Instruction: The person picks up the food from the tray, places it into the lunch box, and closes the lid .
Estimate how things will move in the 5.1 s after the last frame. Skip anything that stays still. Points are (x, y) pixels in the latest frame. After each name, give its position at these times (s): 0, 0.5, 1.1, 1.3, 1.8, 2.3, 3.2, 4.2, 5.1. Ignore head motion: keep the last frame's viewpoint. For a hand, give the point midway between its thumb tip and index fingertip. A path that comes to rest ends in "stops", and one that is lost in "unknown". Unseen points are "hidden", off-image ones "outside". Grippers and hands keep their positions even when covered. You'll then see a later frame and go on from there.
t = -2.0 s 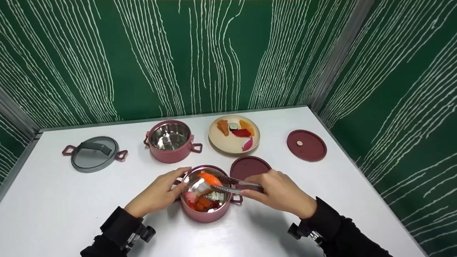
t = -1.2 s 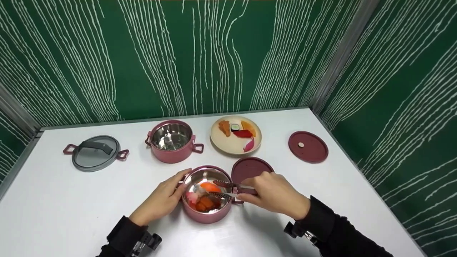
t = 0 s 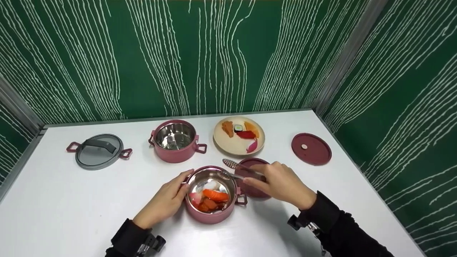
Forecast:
metal tongs: (241, 172) (253, 148) (256, 131) (254, 130) (249, 131) (246, 130) (252, 127) (246, 137) (239, 156)
seaweed maki roll: (239, 128) (239, 128) (239, 128) (239, 128) (239, 128) (237, 127) (242, 126) (232, 133) (221, 151)
right hand: (254, 175) (264, 153) (267, 134) (265, 134) (260, 135) (258, 133) (265, 133) (256, 140) (251, 162)

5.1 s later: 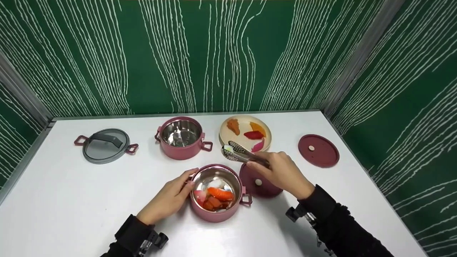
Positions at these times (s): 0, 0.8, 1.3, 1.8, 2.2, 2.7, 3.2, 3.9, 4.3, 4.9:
metal tongs: (246, 156) (232, 177) (226, 180) (226, 180) (227, 180) (232, 173) (237, 164) (245, 157) (249, 153) (257, 152)
seaweed maki roll: (228, 150) (213, 174) (208, 177) (201, 189) stops
left hand: (206, 174) (206, 174) (206, 174) (206, 174) (206, 174) (206, 174) (206, 175) (203, 173) (185, 151) (170, 130)
right hand: (257, 162) (245, 180) (240, 182) (239, 182) (241, 182) (248, 179) (251, 170) (256, 164) (260, 160) (269, 161)

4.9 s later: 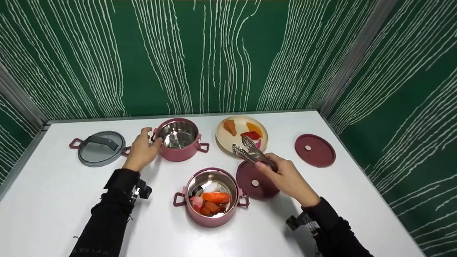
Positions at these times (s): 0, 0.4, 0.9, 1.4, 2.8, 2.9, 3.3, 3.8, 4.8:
metal tongs: (253, 153) (259, 152) (266, 146) (272, 140) (242, 133) (242, 132) (239, 134) (240, 132) (243, 127)
pink steel-lined lunch box tier: (178, 139) (178, 139) (179, 140) (178, 145) (183, 154) (183, 154) (184, 154) (183, 154) hidden
left hand: (165, 132) (168, 128) (169, 131) (168, 139) (174, 152) stops
right hand: (265, 161) (270, 159) (278, 154) (285, 148) (256, 139) (256, 139) (255, 138) (254, 137) (257, 134)

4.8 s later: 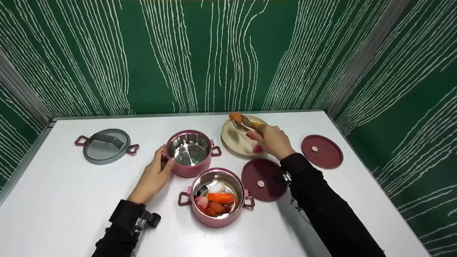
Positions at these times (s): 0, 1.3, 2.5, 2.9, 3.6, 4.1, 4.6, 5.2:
metal tongs: (249, 126) (202, 149) (199, 155) (202, 151) (233, 131) (259, 134) stops
brown fried chicken piece: (236, 118) (188, 145) (188, 155) (193, 154) stops
right hand: (263, 135) (220, 154) (219, 158) (222, 151) (250, 137) (273, 140) (280, 141) (278, 141)

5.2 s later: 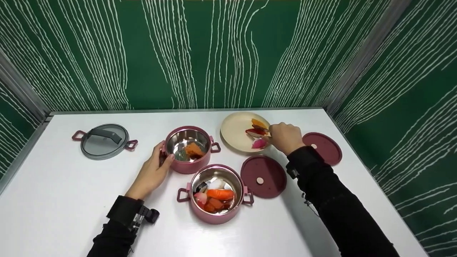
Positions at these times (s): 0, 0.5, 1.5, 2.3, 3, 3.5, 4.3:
metal tongs: (262, 132) (261, 131) (257, 135) (255, 135) (256, 135) (239, 135) (205, 147)
dark red meat slice: (255, 131) (254, 129) (243, 132) (243, 132) (240, 127) (220, 125) (185, 138)
right hand: (278, 137) (277, 134) (272, 140) (273, 139) (269, 142) (255, 142) (224, 153)

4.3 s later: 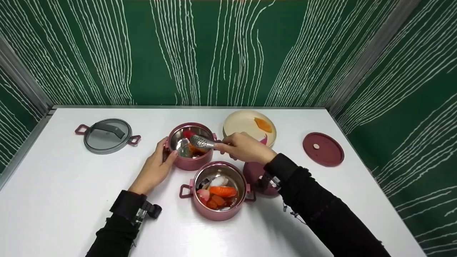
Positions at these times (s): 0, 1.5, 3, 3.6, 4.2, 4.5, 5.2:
metal tongs: (209, 144) (200, 148) (252, 129) (278, 137) (276, 139) (270, 139) (268, 139)
dark red meat slice: (189, 135) (189, 153) stops
right hand: (227, 150) (219, 153) (266, 137) (293, 145) (290, 146) (286, 145) (285, 146)

